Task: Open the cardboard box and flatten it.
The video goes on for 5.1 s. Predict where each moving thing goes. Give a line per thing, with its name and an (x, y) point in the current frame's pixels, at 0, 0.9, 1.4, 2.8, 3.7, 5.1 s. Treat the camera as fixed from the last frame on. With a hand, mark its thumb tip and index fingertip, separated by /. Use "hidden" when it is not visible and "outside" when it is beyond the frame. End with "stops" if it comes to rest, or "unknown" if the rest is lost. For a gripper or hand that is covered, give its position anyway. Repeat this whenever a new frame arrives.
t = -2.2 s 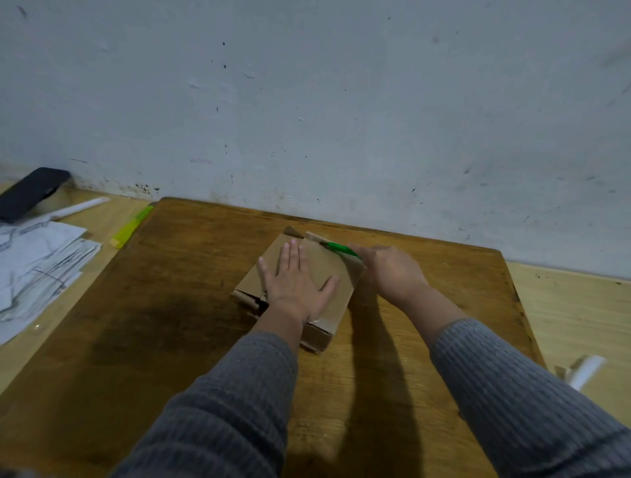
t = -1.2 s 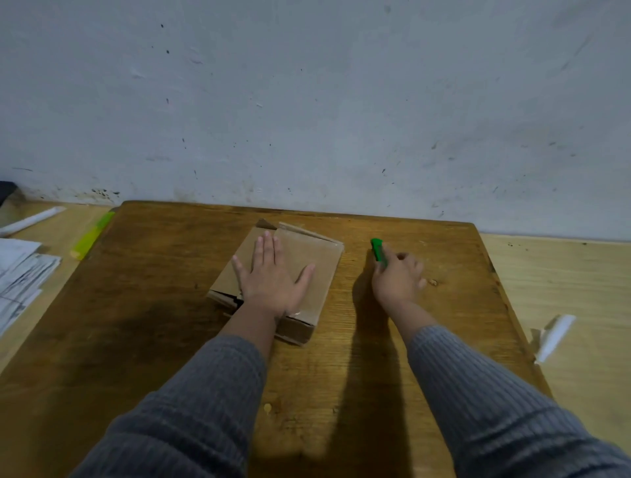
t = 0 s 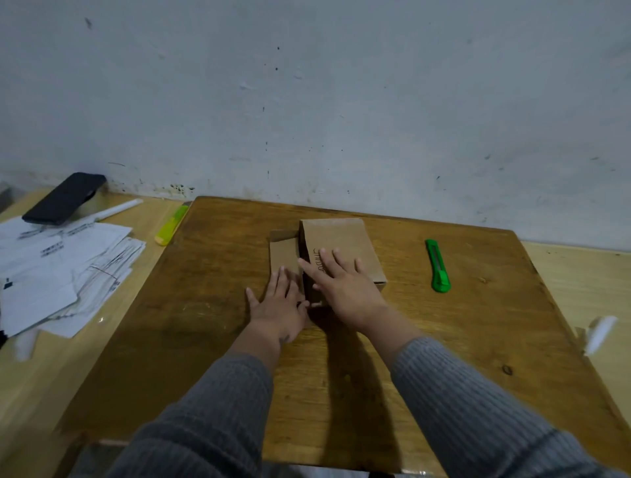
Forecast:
brown cardboard box: (325, 264) (340, 265) (345, 272) (370, 275) (348, 275) (329, 291)
left hand: (305, 299)/(294, 271) (337, 302)/(304, 273) (346, 312)/(307, 274) (322, 272)/(316, 237) (360, 279)/(325, 247) (386, 304)/(347, 254)
right hand: (316, 286)/(302, 255) (336, 278)/(332, 243) (350, 295)/(339, 245) (340, 266)/(335, 243) (394, 207)/(371, 189) (403, 321)/(401, 274)

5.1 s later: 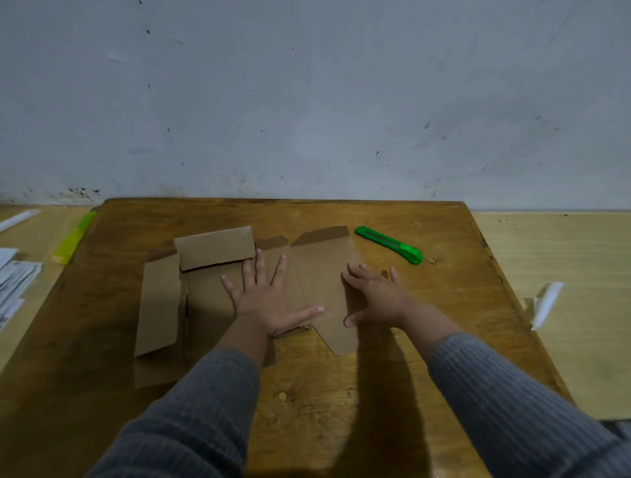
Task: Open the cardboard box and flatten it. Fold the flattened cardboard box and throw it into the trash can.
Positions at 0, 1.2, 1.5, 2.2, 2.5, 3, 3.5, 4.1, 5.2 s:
brown cardboard box: (261, 298) (250, 311) (246, 312) (254, 308) (253, 300) (251, 299) (250, 338) (248, 354) (223, 348)
left hand: (324, 306)/(281, 252) (241, 316)/(202, 275) (238, 316)/(203, 276) (240, 298)/(238, 268) (240, 306)/(228, 272) (258, 372)/(234, 307) (272, 395)/(256, 350) (285, 436)/(264, 375) (229, 448)/(235, 377)
right hand: (345, 321)/(343, 267) (239, 290)/(230, 246) (237, 265)/(236, 241) (265, 315)/(283, 283) (253, 327)/(276, 274) (284, 295)/(279, 269) (295, 388)/(292, 345) (329, 378)/(358, 333) (274, 409)/(268, 366)

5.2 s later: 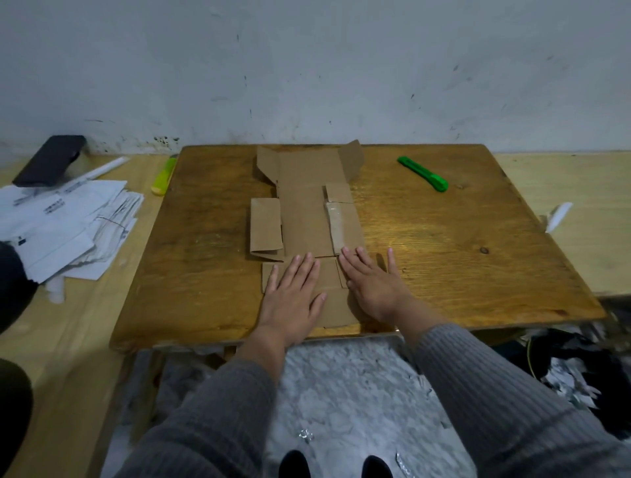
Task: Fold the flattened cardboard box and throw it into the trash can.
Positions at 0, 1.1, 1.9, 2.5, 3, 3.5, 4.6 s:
brown cardboard box: (310, 232) (316, 230) (318, 228) (316, 225) (322, 224) stops
left hand: (326, 290)/(317, 256) (302, 229)/(289, 206) (329, 256)/(317, 233) (300, 261)/(291, 234) (327, 264)/(310, 225) (321, 239)/(306, 206) (310, 264)/(305, 233)
right hand: (349, 276)/(341, 250) (348, 277)/(339, 250) (347, 278)/(345, 244) (346, 275)/(350, 231) (341, 275)/(342, 237) stops

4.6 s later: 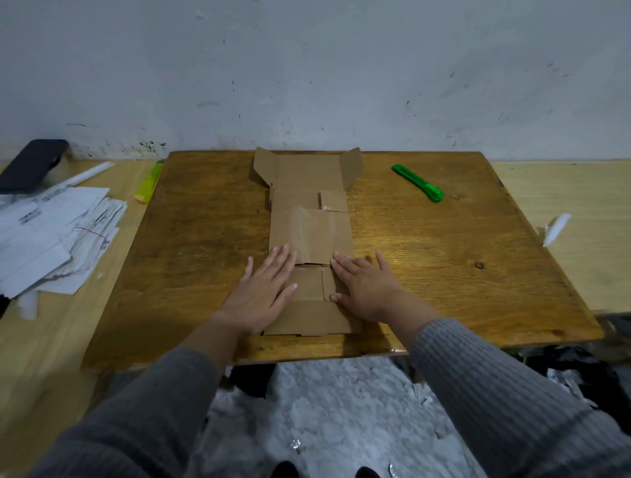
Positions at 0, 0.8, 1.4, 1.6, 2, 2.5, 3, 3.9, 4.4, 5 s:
brown cardboard box: (311, 239) (306, 227) (316, 218) (319, 220) (320, 209) (319, 199) (318, 199) (323, 199) (320, 200) (302, 229)
left hand: (296, 281)/(293, 247) (276, 300)/(285, 256) (281, 287)/(290, 254) (286, 286)/(291, 254) (286, 257)/(278, 255) (293, 228)/(283, 243) (293, 224)/(275, 201) (319, 207)/(298, 187) (332, 213)/(323, 190) (313, 242)/(308, 213)
right hand: (330, 291)/(331, 256) (338, 277)/(331, 257) (352, 285)/(336, 260) (354, 299)/(341, 269) (356, 261)/(351, 251) (359, 229)/(353, 232) (353, 226)/(362, 207) (345, 227)/(344, 210) (350, 227)/(344, 209) (353, 212)/(366, 199)

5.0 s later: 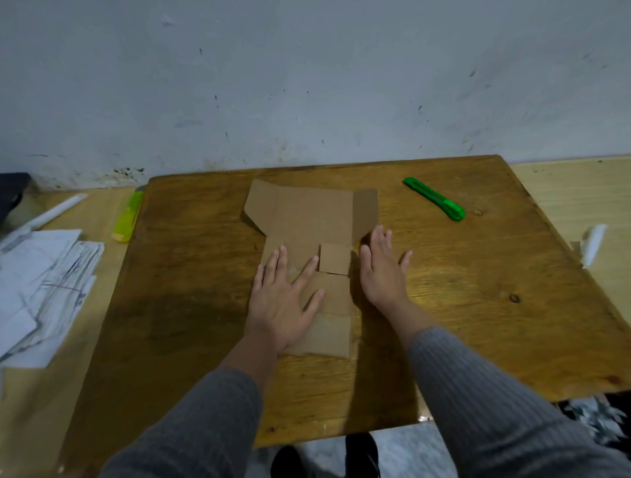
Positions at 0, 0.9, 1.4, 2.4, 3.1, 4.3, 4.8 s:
brown cardboard box: (309, 268) (297, 257) (298, 265) (314, 233) (285, 248) (266, 259) (281, 265)
left hand: (322, 285)/(314, 250) (311, 249)/(281, 215) (328, 255)/(276, 227) (327, 246)/(305, 199) (304, 241)/(287, 215) (273, 261)/(247, 229) (278, 268)/(236, 230)
right hand: (366, 245)/(379, 226) (325, 248)/(338, 228) (337, 236)/(337, 230) (367, 205)/(385, 183) (339, 240)/(332, 200) (294, 259)/(301, 232) (316, 240)/(314, 210)

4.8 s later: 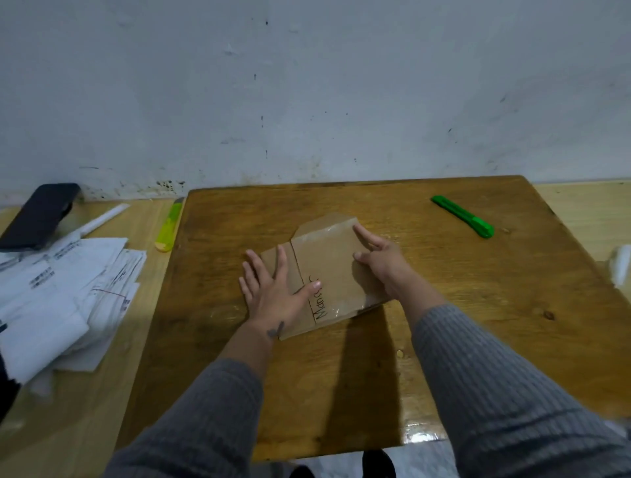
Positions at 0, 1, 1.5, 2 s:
brown cardboard box: (321, 276) outside outside outside
left hand: (319, 279)/(277, 241) outside outside outside
right hand: (356, 253)/(354, 224) outside outside outside

